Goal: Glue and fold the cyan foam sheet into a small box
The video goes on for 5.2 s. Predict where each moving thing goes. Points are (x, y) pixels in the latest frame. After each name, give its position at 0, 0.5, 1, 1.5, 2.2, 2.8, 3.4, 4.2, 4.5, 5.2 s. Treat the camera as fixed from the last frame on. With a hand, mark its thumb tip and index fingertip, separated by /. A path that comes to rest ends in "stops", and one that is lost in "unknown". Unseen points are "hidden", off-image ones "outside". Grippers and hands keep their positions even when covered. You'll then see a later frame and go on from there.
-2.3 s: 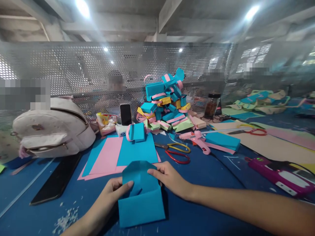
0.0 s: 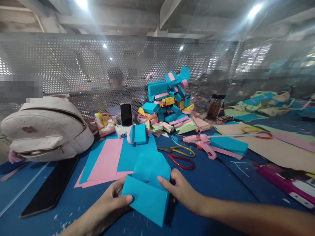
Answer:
cyan folded foam box with flap: (148, 187) (148, 186) (144, 193) (145, 197) (148, 199) (147, 199) (146, 196) (139, 190) (141, 190) (139, 188)
left hand: (134, 196)/(143, 175) (135, 193)/(144, 173) (128, 176)/(137, 170) (114, 182)/(127, 159) (131, 206)/(143, 206) (132, 207)/(142, 207) (129, 206)/(138, 206) (126, 196)/(132, 199) stops
right hand: (156, 177)/(167, 183) (158, 174)/(160, 178) (159, 177)/(154, 160) (166, 194)/(161, 191) (168, 200)/(153, 190) (176, 199)/(154, 188) (175, 184)/(156, 179) (168, 175)/(158, 174) (167, 181)/(158, 181) (164, 181)/(158, 182)

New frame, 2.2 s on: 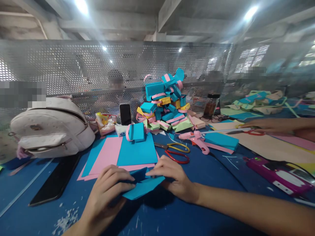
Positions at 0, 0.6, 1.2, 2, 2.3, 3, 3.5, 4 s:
cyan folded foam box with flap: (142, 182) (141, 182) (140, 180) (135, 176) (136, 176) (135, 174) (131, 173) (127, 172)
left hand: (127, 189)/(137, 187) (128, 190)/(136, 188) (126, 189)/(133, 188) (123, 182)/(129, 183) (124, 182)/(129, 183) (123, 182)/(128, 182) (122, 178)/(125, 180) (120, 175)/(123, 176)
right hand: (159, 181)/(147, 175) (164, 180)/(147, 173) (164, 168)/(149, 167) (160, 163)/(152, 163) (159, 168)/(151, 169) (156, 168)/(151, 170) (155, 159)/(152, 162) (153, 164)/(156, 165)

